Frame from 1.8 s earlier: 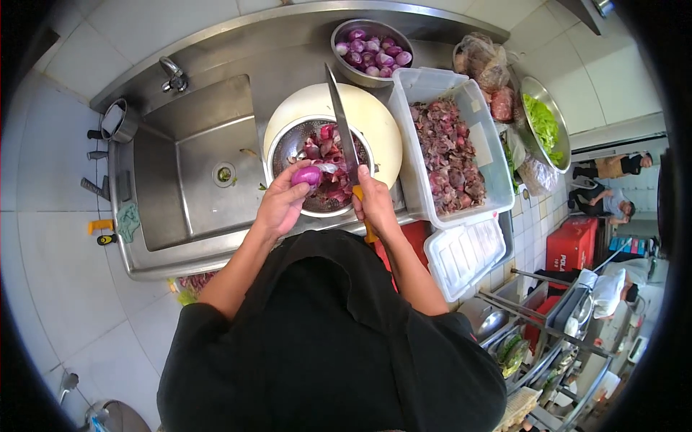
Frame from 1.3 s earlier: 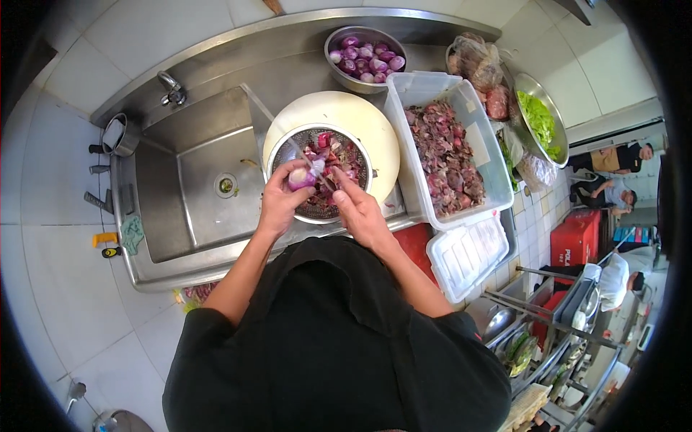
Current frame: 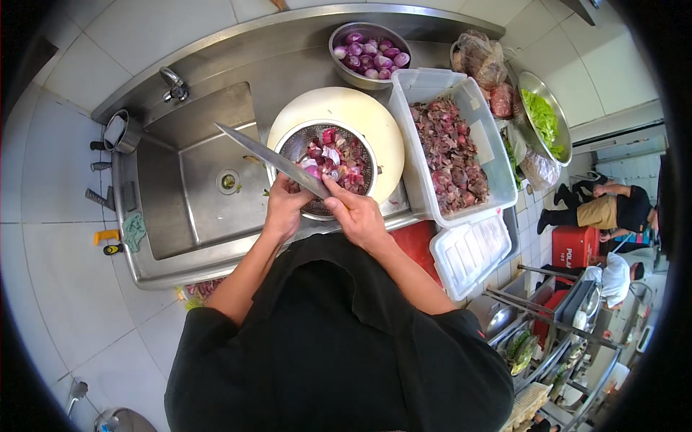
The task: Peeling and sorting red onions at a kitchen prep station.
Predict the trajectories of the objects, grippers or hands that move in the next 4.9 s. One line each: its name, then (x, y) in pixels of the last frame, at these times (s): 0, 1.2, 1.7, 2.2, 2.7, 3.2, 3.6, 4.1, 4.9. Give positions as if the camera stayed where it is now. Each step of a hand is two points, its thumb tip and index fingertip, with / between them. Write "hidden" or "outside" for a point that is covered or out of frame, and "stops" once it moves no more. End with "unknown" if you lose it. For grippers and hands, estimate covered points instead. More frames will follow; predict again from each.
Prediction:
large knife with yellow handle: (297, 175) (325, 148) (358, 148) (463, 173) (490, 199) (485, 192) (483, 188) (491, 195) (483, 188)
red onion: (308, 173) (315, 188) (286, 170) (339, 85) hidden hidden hidden hidden hidden
round metal colander: (324, 168) (324, 168) (324, 168) (324, 168) (324, 168) (324, 168) (324, 168) (324, 168) (350, 169)
handful of dry onion skins: hidden hidden hidden hidden hidden (427, 163) (429, 161) (342, 131) hidden
left hand: (314, 188)/(304, 166) (323, 201)/(317, 169) (284, 171)/(287, 154) (347, 81)/(343, 76) (425, 105)/(422, 97) (421, 190)/(437, 146) (424, 162)/(431, 157) (349, 146)/(351, 134) (329, 147)/(309, 119)
right hand: (327, 200)/(327, 175) (346, 177)/(338, 194) (373, 165)/(359, 189) (465, 198)/(443, 218) (480, 221)/(469, 217) (476, 218)/(477, 207) (473, 219)/(474, 208) (478, 217)/(481, 207) (472, 219)/(476, 212)

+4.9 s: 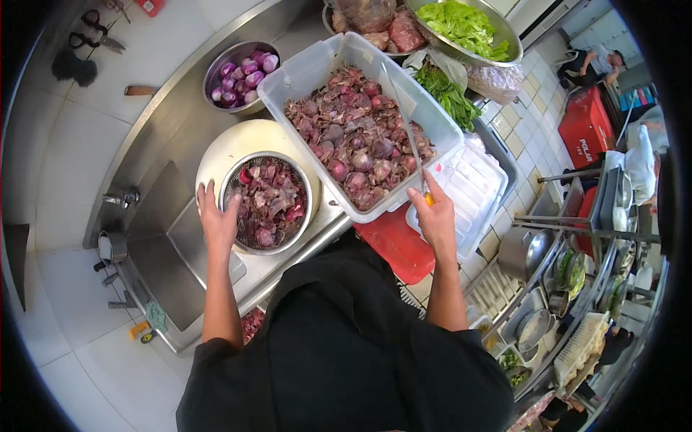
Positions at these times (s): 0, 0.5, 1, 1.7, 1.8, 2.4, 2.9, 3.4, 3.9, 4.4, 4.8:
large knife with yellow handle: (414, 149) (412, 147) (414, 143) (419, 145) (421, 147) (412, 147) (412, 147) (421, 151) (322, 176) (241, 222) (243, 228)
red onion: hidden hidden hidden hidden hidden hidden hidden (279, 153) (246, 203) (232, 228) (235, 229)
handful of dry onion skins: hidden hidden (347, 107) (260, 198) (270, 198) hidden hidden hidden hidden hidden hidden
left hand: (236, 195)/(211, 180) (368, 120)/(352, 85) (352, 105)/(346, 104) (266, 207)/(252, 183) (268, 200)/(251, 175) (330, 115)/(320, 108) (335, 121)/(322, 118) (284, 136)/(292, 145) (252, 212)/(248, 188) (241, 224)/(236, 203) (242, 228)/(238, 208)
right hand: (411, 193)/(422, 178) (415, 190)/(419, 175) (414, 189)/(418, 176) (417, 187)/(421, 172) (417, 187)/(422, 173) (412, 186)/(422, 173) (411, 187)/(418, 176) (414, 185)/(426, 170) (339, 220)/(341, 192) (262, 244)/(273, 216) (261, 248)/(273, 222)

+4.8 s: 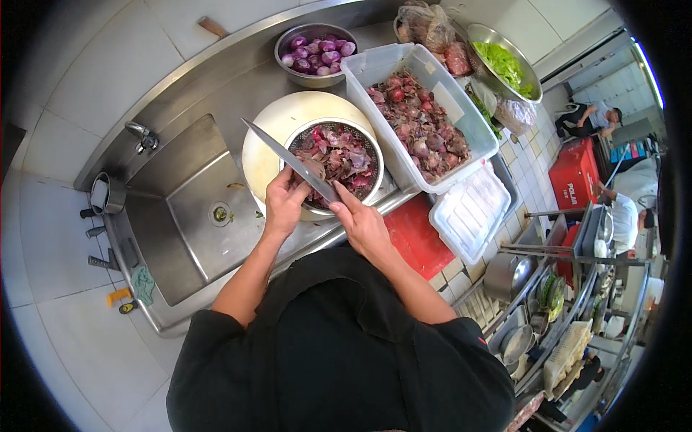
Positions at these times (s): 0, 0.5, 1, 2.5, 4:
large knife with yellow handle: (311, 180) (338, 151) (344, 148) (300, 170) (317, 151)
left hand: (311, 179)/(308, 160) (317, 189)/(308, 160) (310, 177)/(313, 155) (305, 179)/(306, 161) (291, 171)/(303, 158)
right hand: (333, 201)/(340, 182) (352, 161)/(342, 192) (363, 151)/(347, 179) (324, 200)/(328, 181) (341, 178)/(342, 183)

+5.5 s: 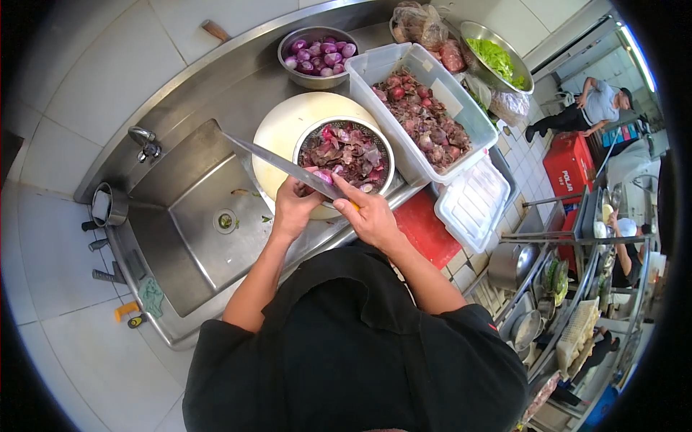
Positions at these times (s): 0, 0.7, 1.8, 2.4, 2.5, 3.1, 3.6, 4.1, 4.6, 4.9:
large knife with yellow handle: (308, 179) (336, 148) (336, 147) (321, 151) (333, 144) (314, 158) (338, 145) (301, 181) (304, 176) (317, 166)
left hand: (327, 188)/(320, 170) (316, 200)/(323, 170) (322, 193)/(319, 165) (329, 187)/(318, 161) (328, 190)/(317, 162) (320, 179)/(312, 161) (311, 191)/(314, 162) (320, 188)/(311, 161) (320, 188)/(309, 163) (320, 194)/(314, 167)
right hand: (337, 202)/(337, 176) (357, 168)/(355, 198) (359, 171)/(352, 192) (348, 178)/(334, 190) (353, 171)/(347, 196) (342, 184)/(341, 168) (358, 166)/(346, 181) (329, 202)/(333, 170) (329, 199)/(334, 173) (342, 186)/(338, 174)

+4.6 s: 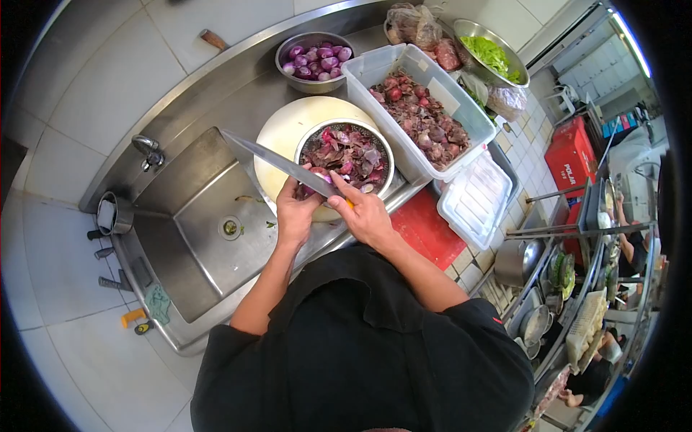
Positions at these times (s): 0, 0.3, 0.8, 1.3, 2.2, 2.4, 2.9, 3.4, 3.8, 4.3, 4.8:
large knife with yellow handle: (305, 178) (317, 167) (305, 184) (323, 157) (350, 151) (347, 142) (414, 135) (468, 145) (473, 144) (463, 139) (466, 138)
red onion: (317, 179) (317, 188) (312, 184) (321, 185) (305, 176) (303, 170) (295, 113) (310, 51) hidden hidden hidden
left hand: (322, 189)/(310, 166) (322, 195)/(315, 169) (321, 190)/(311, 169) (326, 193)/(318, 168) (310, 187)/(304, 160) (299, 173)/(298, 153) (295, 112)/(290, 103) (316, 40)/(312, 39) (393, 88)/(391, 84) (404, 130)/(404, 114) (411, 143)/(415, 132)
right hand: (331, 199)/(335, 174) (343, 186)/(338, 175) (330, 202)/(331, 176) (350, 179)/(348, 171) (367, 165)/(360, 181) (370, 164)/(361, 157) (429, 163)/(417, 184) (474, 168)/(460, 178) (481, 165)/(466, 174) (477, 167)/(461, 164) (480, 162)/(464, 160)

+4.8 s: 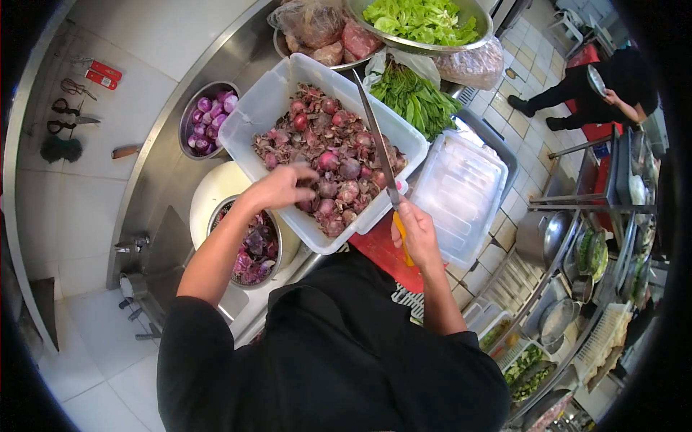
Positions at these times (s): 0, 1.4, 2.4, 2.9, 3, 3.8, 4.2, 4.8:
large knife with yellow handle: (386, 167) (244, 245) (222, 253) (231, 230) (228, 234) (243, 228) (218, 258) (225, 237)
red onion: (305, 186) (231, 254) (226, 263) (222, 254) (222, 256) (219, 257) (231, 256) (219, 256)
left hand: (312, 196)/(322, 174) (227, 258)/(224, 238) (235, 261)/(220, 245) (223, 267)/(218, 242) (217, 268)/(219, 239) (230, 262)/(218, 243) (244, 260)/(228, 244) (224, 262)/(215, 241)
right hand: (404, 202)/(390, 196) (266, 263)/(270, 245) (237, 271)/(245, 244) (247, 227)/(254, 263) (246, 228)/(253, 267) (253, 228)/(265, 253) (239, 271)/(241, 245) (246, 258)/(253, 240)

